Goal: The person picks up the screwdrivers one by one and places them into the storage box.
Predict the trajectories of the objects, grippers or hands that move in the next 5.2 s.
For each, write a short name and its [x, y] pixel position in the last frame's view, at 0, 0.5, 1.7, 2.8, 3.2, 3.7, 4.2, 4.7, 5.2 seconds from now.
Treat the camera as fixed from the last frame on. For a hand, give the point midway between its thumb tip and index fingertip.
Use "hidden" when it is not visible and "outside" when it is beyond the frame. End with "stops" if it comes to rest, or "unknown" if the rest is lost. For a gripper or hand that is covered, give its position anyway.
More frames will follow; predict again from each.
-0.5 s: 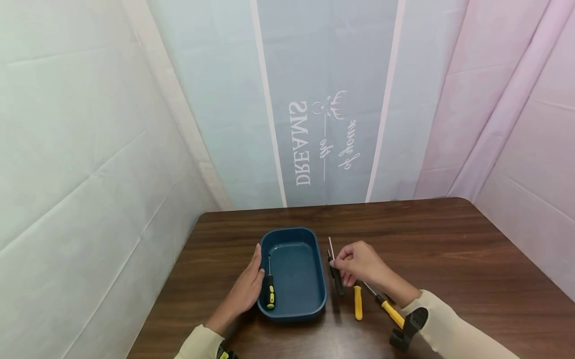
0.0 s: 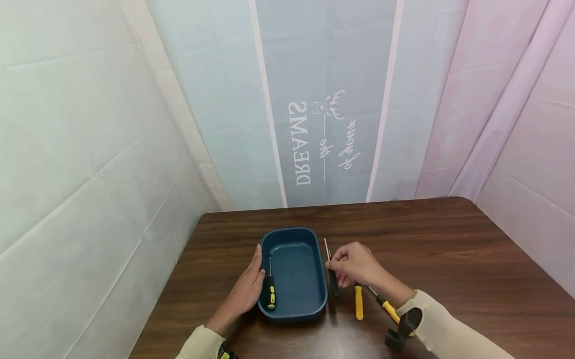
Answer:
black-handled screwdriver: [332, 272] [327, 273] [318, 269] [307, 277] [301, 274] [299, 281] [296, 282] [293, 276] [290, 277]
right hand: [334, 270] [330, 271] [321, 266] [309, 275] [304, 273] [300, 279] [298, 281] [294, 276] [292, 277]

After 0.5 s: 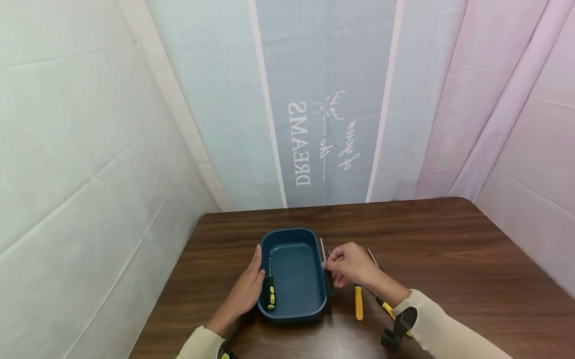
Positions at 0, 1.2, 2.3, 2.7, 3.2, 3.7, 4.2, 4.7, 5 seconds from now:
black-handled screwdriver: [327, 273] [318, 269] [307, 277] [301, 274] [299, 281] [296, 282] [293, 276] [290, 277] [289, 282]
right hand: [330, 271] [321, 266] [309, 275] [304, 273] [300, 279] [298, 281] [294, 276] [292, 277] [291, 282]

